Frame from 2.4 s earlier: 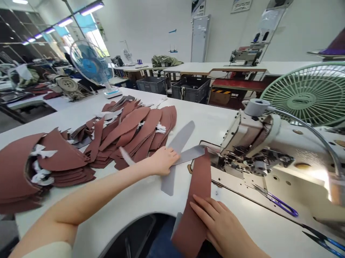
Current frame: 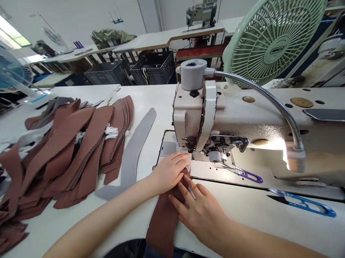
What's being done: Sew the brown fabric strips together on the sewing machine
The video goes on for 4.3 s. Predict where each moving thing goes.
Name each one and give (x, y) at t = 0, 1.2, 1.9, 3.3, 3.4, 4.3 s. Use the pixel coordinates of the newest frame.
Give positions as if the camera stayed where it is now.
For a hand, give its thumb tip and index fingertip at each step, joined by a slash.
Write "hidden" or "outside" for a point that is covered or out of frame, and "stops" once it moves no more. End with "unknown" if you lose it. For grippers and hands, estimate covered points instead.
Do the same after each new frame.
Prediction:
long brown fabric strip: (164, 216) (161, 221) (159, 227) (158, 221) (158, 221) (159, 208)
left hand: (180, 169)/(189, 167) (180, 166)/(181, 172) (180, 179)/(184, 174) (184, 175)/(185, 173) (183, 179)/(187, 172) (179, 173)/(184, 172)
right hand: (173, 209)/(170, 193) (175, 215)/(169, 195) (175, 208)/(171, 193) (176, 203)/(174, 190) (175, 203)/(174, 189) (168, 203)/(166, 192)

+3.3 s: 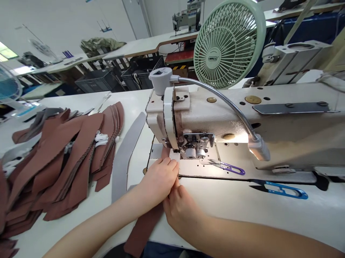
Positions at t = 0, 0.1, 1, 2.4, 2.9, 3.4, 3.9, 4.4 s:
long brown fabric strip: (148, 222) (148, 222) (150, 209) (165, 190) (166, 181) (167, 173) (152, 115) (156, 120)
narrow brown strip with grey backing: (174, 156) (174, 156) (175, 156) (175, 155) (176, 155) (175, 158) (147, 104) (154, 109)
left hand: (172, 175)/(174, 173) (171, 179)/(176, 172) (168, 173)/(173, 173) (171, 166)/(172, 169) (169, 164)/(170, 169) (167, 161)/(170, 166) (170, 159)/(174, 163) (172, 153)/(177, 158)
right hand: (167, 203)/(164, 191) (166, 203)/(164, 190) (159, 204)/(158, 193) (175, 191)/(168, 179) (176, 186)/(170, 175) (174, 187)/(168, 175) (171, 185)/(166, 171) (167, 181)/(166, 164)

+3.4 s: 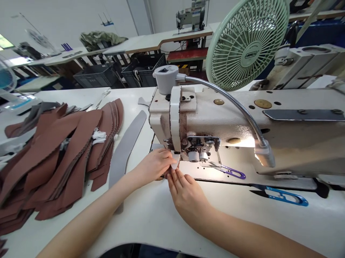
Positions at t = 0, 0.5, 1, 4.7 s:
long brown fabric strip: (166, 174) (153, 114) (157, 120) (137, 196)
narrow brown strip with grey backing: (175, 159) (149, 103) (155, 108) (142, 212)
curved brown strip with grey backing: (121, 152) (121, 152) (121, 152) (94, 128)
left hand: (167, 162)/(170, 167) (170, 160)/(174, 165) (172, 154)/(177, 159) (64, 140)/(74, 125)
right hand: (173, 189)/(167, 176) (170, 187)/(166, 172) (166, 182)/(166, 165) (150, 171)/(146, 173)

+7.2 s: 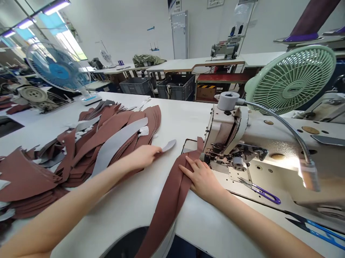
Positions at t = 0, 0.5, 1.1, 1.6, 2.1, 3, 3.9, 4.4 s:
long brown fabric strip: (168, 199) (175, 211) (186, 212) (186, 215) (189, 217) (190, 215) (186, 211) (188, 212)
narrow brown strip with grey backing: (182, 195) (192, 219) (206, 224) (206, 226) (211, 227) (210, 226) (202, 218) (201, 216)
wide crescent brown fabric piece: (159, 150) (169, 143) (174, 146) (174, 145) (177, 145) (178, 145) (177, 151) (181, 152)
left hand: (153, 156)/(161, 155) (188, 165)/(188, 171) (190, 173)/(202, 170) (189, 172)/(202, 170) (195, 172)/(206, 171) (197, 171)/(206, 171) (202, 168)/(201, 173) (202, 171)/(200, 178)
right hand: (190, 180)/(180, 166) (192, 206)/(179, 189) (201, 221)/(190, 199) (201, 220)/(191, 199) (205, 217)/(197, 199) (204, 219)/(197, 197) (203, 198)/(196, 180) (200, 198)/(196, 179)

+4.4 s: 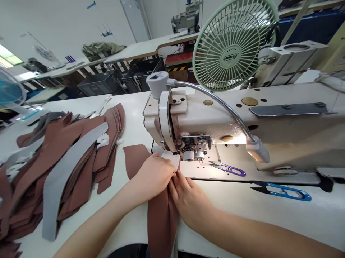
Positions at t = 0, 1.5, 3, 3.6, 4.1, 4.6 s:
long brown fabric strip: (158, 222) (150, 227) (164, 203) (166, 195) (167, 187) (167, 181)
narrow brown strip with grey backing: (172, 220) (163, 223) (173, 203) (174, 194) (173, 188) hidden
wide crescent brown fabric piece: (138, 160) (135, 178) (167, 156) (160, 149) (158, 146) (154, 142)
left hand: (169, 171)/(168, 179) (169, 176)/(170, 185) (165, 170)/(174, 168) (169, 168)/(173, 170) (171, 167)/(174, 169) (166, 170)/(169, 170)
right hand: (174, 198)/(168, 179) (175, 201)/(170, 191) (181, 196)/(174, 188) (178, 187)/(171, 176) (178, 182)/(171, 173) (178, 181)/(172, 170)

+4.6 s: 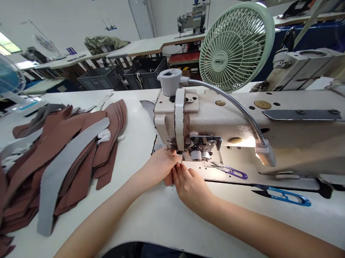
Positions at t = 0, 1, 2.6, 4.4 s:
long brown fabric strip: (168, 180) (166, 169) (169, 158) hidden
curved brown strip with grey backing: (60, 159) (60, 159) (60, 159) (52, 176)
wide crescent brown fabric piece: (157, 140) (154, 121) (154, 121) hidden
left hand: (168, 169)/(171, 170) (172, 159)/(173, 163) (174, 146)/(176, 146) outside
right hand: (179, 180)/(173, 170) (174, 183)/(168, 173) (170, 177)/(164, 169) (70, 165)/(68, 158)

